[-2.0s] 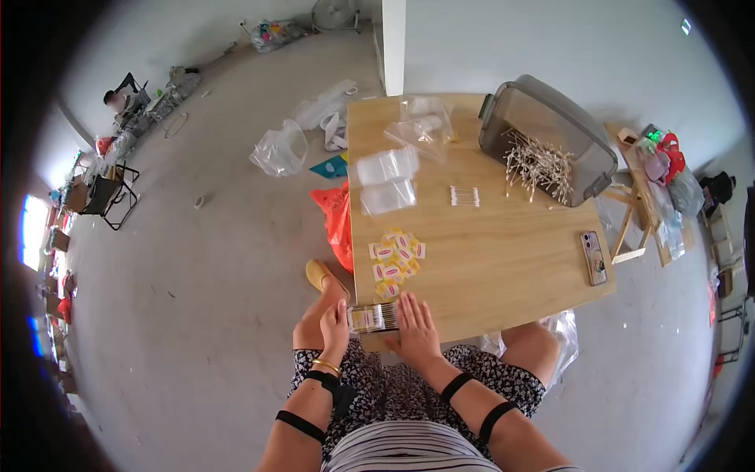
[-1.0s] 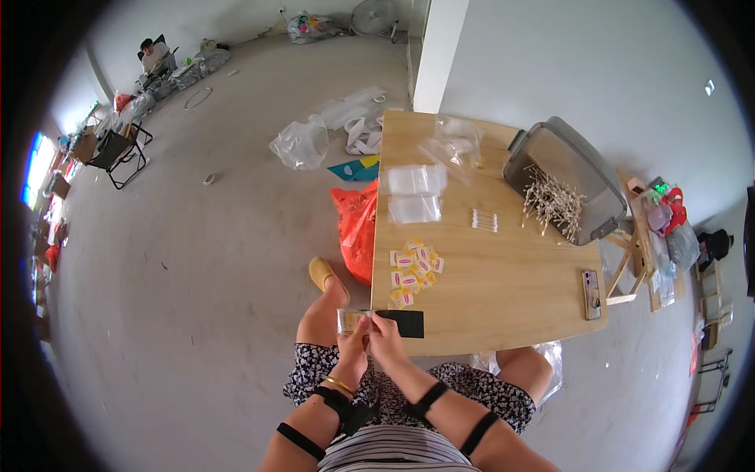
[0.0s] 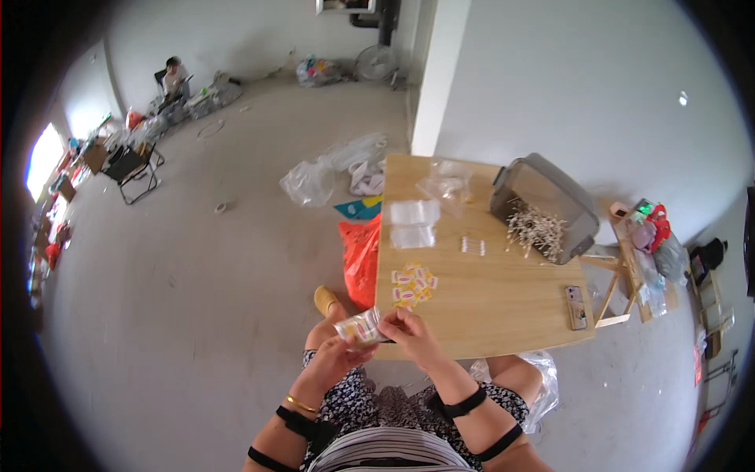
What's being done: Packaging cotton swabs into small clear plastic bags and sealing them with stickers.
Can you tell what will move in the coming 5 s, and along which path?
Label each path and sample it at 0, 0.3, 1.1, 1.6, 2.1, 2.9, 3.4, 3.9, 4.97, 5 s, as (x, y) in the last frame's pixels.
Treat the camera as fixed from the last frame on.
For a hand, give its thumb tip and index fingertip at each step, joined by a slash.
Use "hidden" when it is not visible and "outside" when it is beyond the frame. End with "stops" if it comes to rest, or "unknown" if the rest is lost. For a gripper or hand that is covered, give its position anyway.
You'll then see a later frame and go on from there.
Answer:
clear bag filled with cotton swabs: (360, 328) (414, 346) (465, 373) (471, 376) (484, 395) (468, 366) (440, 349) (425, 346) (436, 346) (437, 345)
left hand: (349, 332)/(356, 322) (419, 369)/(420, 351) (468, 382)/(468, 370) (462, 371)/(463, 359) (475, 398)/(481, 378) (465, 358)/(466, 351) (440, 338)/(435, 337) (429, 338)/(418, 339) (439, 362)/(434, 354) (439, 361)/(434, 353)
right hand: (376, 326)/(376, 326) (427, 350)/(428, 346) (497, 374)/(497, 364) (496, 375)/(498, 360) (503, 401)/(504, 389) (481, 356)/(482, 353) (451, 341)/(456, 336) (435, 338)/(439, 344) (457, 341)/(453, 341) (462, 340)/(457, 340)

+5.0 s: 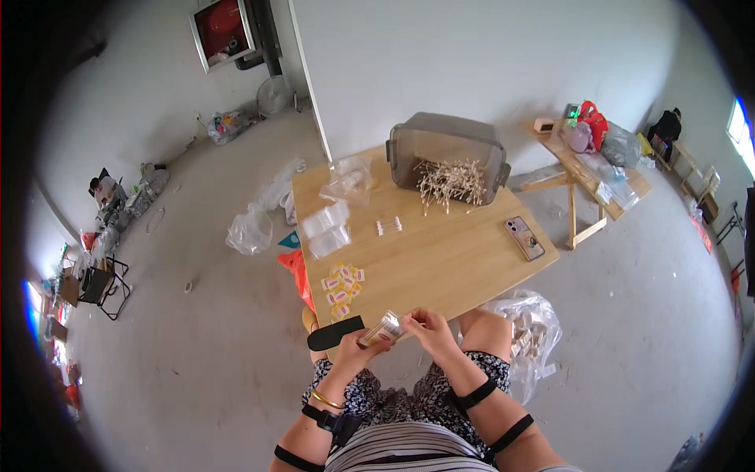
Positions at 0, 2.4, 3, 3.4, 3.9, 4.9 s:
clear bag filled with cotton swabs: (382, 330) (386, 338) (386, 332) (511, 310) hidden hidden
left hand: (389, 345)/(386, 339) (379, 332)/(374, 329) (373, 330)/(372, 331) (365, 335)/(364, 339) (374, 342)/(372, 343) (330, 259)/(323, 242)
right hand: (403, 317)/(401, 319) (394, 331)/(397, 327) (387, 329)/(389, 325) (522, 312)/(523, 315) (518, 363)/(522, 363) (400, 306)/(396, 309)

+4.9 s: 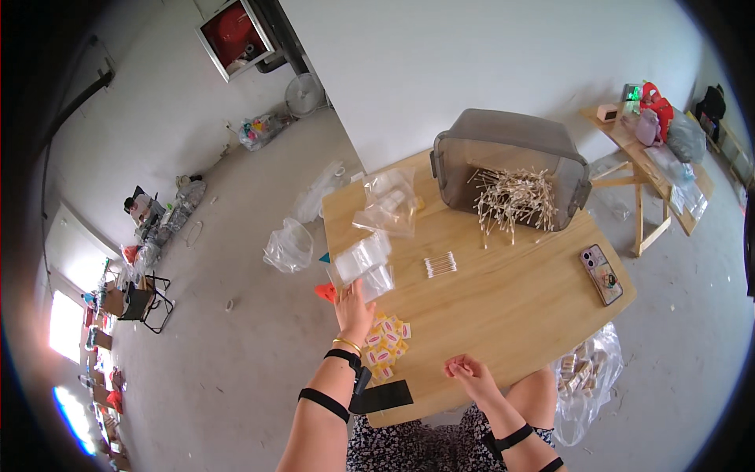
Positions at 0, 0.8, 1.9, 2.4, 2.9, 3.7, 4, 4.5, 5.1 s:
small clear plastic bag: (374, 283) (368, 297) (416, 414) (405, 445) (403, 444) outside (371, 468) (341, 402) (359, 398)
left hand: (371, 300)/(360, 281) (388, 320)/(378, 301) (411, 442)/(406, 429) (401, 433)/(396, 427) (387, 432)/(378, 426) outside/(389, 453) (393, 466)/(373, 446) (357, 407)/(342, 389) (375, 406)/(360, 383)
right hand: (451, 364)/(446, 366) (447, 374)/(442, 373) (420, 410)/(421, 403) (404, 438)/(408, 433) (406, 448)/(416, 444) (406, 460)/(415, 459) (397, 455)/(404, 453) (418, 436)/(420, 440) (420, 434)/(420, 437)

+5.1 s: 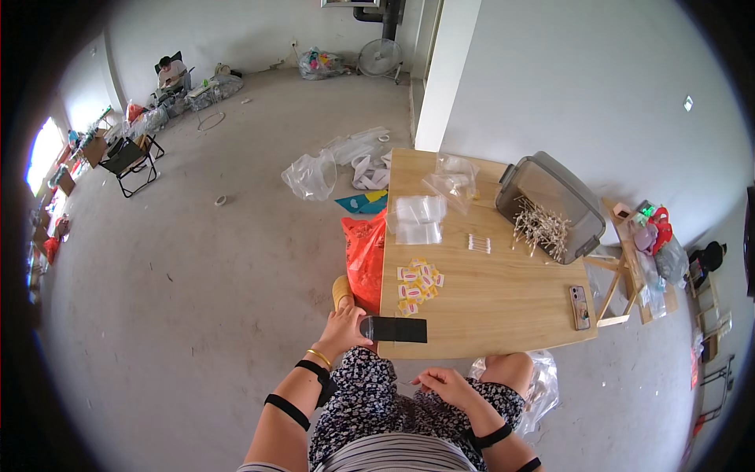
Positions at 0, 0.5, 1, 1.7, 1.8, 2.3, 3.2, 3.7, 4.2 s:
small clear plastic bag: (367, 328) (381, 328) (385, 323) stops
left hand: (369, 344)/(364, 316) (381, 344)/(381, 315) (398, 270)/(382, 249) (407, 222)/(391, 212) (414, 220)/(397, 211) (413, 255)/(401, 231) (466, 281)/(463, 263) (470, 260)/(469, 240) (478, 264)/(474, 241)
right hand: (420, 377)/(415, 382) (419, 377)/(413, 381) (447, 338)/(441, 341) (441, 340)/(436, 343) (441, 340)/(436, 344) (443, 335)/(438, 338) (512, 275)/(515, 276) (495, 248)/(496, 243) (505, 234)/(505, 231)

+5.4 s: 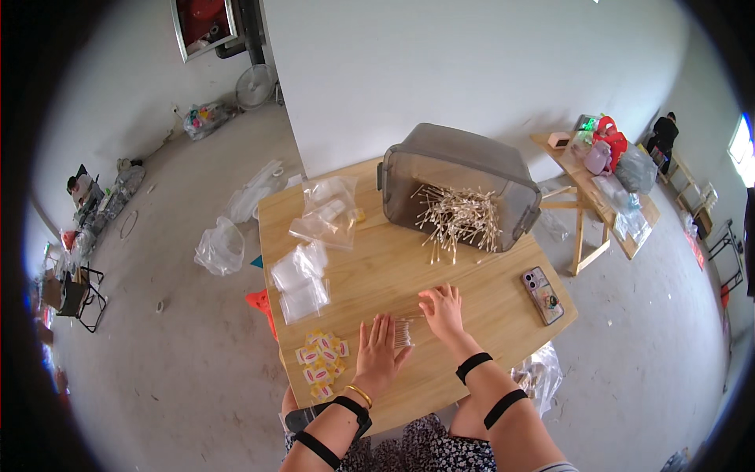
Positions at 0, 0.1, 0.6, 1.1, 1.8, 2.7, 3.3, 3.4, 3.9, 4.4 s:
row of cotton swabs: (398, 333) (398, 334) (398, 335) (395, 337) (391, 340) (397, 339) (396, 340) (397, 340) (394, 344) (389, 347)
single cotton swab: (415, 314) (412, 316) (410, 318) (433, 294) (438, 280) stops
right hand: (423, 304)/(423, 299) (420, 310)/(419, 305) (416, 317)/(415, 316) (442, 298)/(445, 294) (388, 357)/(401, 322) (407, 367)/(431, 335) (406, 367)/(431, 336) unknown

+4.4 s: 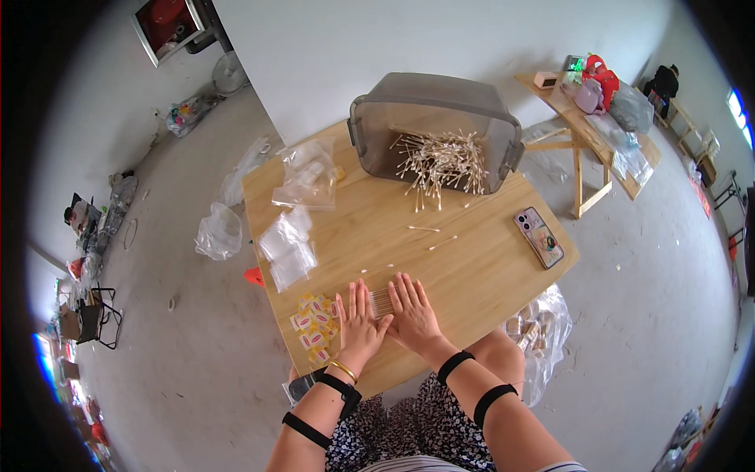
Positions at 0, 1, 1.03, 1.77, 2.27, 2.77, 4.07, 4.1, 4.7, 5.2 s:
small clear plastic bag: (298, 387) (298, 387) (298, 387) (298, 387) (298, 387) (298, 387) hidden hidden (314, 385) (310, 385)
row of cotton swabs: (381, 303) (383, 301) (384, 302) (382, 304) (387, 303) (359, 366) (351, 366) (350, 366) (341, 369) (334, 371)
yellow and pink sticker: hidden hidden hidden hidden hidden (323, 342) (337, 355) (336, 355) hidden hidden
left hand: (393, 315)/(364, 286) (392, 317)/(372, 287) (390, 317)/(368, 287) (395, 317)/(368, 288) (371, 329)/(347, 304) (322, 339)/(312, 333) (343, 359)/(337, 352) (344, 359)/(336, 352) (315, 373)/(306, 378) (319, 375)/(312, 376)
right hand: (383, 321)/(393, 282) (383, 325)/(396, 281) (383, 325)/(397, 280) (387, 325)/(392, 285) (385, 323)/(393, 281) (359, 383)/(361, 344) (348, 383)/(351, 345) (348, 383)/(351, 345) unknown

